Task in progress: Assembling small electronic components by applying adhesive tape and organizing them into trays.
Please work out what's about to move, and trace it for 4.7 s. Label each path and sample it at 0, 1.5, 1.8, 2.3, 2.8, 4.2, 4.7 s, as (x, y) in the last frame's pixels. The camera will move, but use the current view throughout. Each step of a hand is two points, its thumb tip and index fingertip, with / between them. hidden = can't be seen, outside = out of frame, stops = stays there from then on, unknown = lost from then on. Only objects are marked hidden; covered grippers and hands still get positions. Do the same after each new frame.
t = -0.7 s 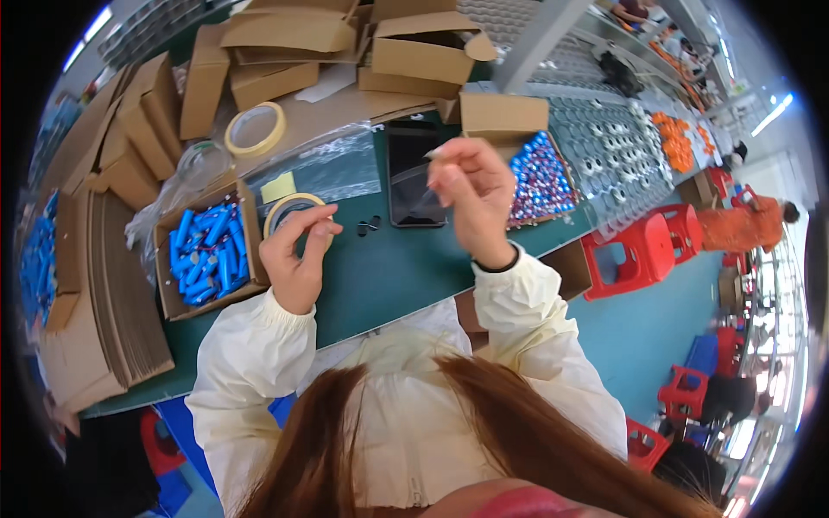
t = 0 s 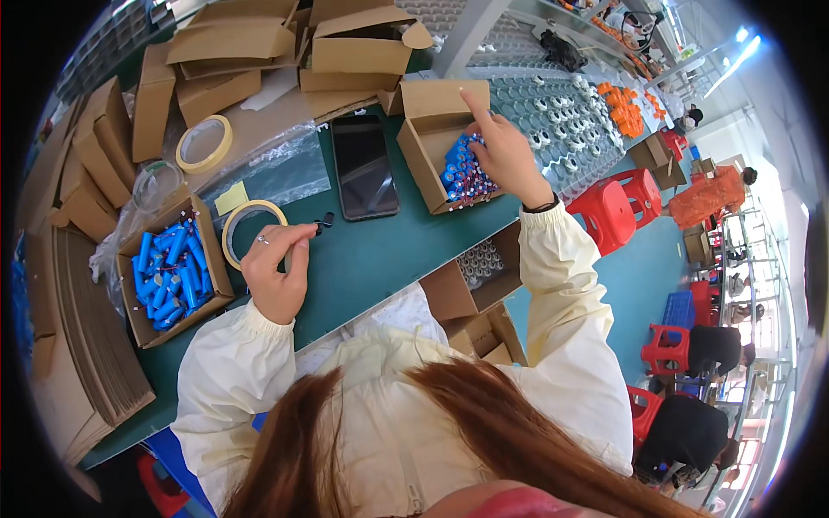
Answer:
blue cylindrical battery with wires: hidden (399, 200) (346, 238) (330, 247) (327, 247) (329, 251) (308, 251)
small piece of masking tape: hidden hidden hidden (345, 234) (331, 244) (341, 245) hidden
strip of masking tape: hidden (305, 244) (316, 252) (311, 256) (305, 262) (298, 238) (285, 230)
left hand: (298, 239)/(308, 229) (322, 250)/(325, 225) (341, 260)/(335, 231) (330, 261)/(326, 240) (329, 259)/(325, 237) (326, 261)/(318, 242) (316, 256)/(309, 237)
right hand: (475, 144)/(467, 94) (434, 177)/(434, 151) (366, 217)/(360, 171) (363, 244)/(349, 226) (347, 242)/(337, 246) (328, 270)/(330, 213) (314, 254)/(306, 238)

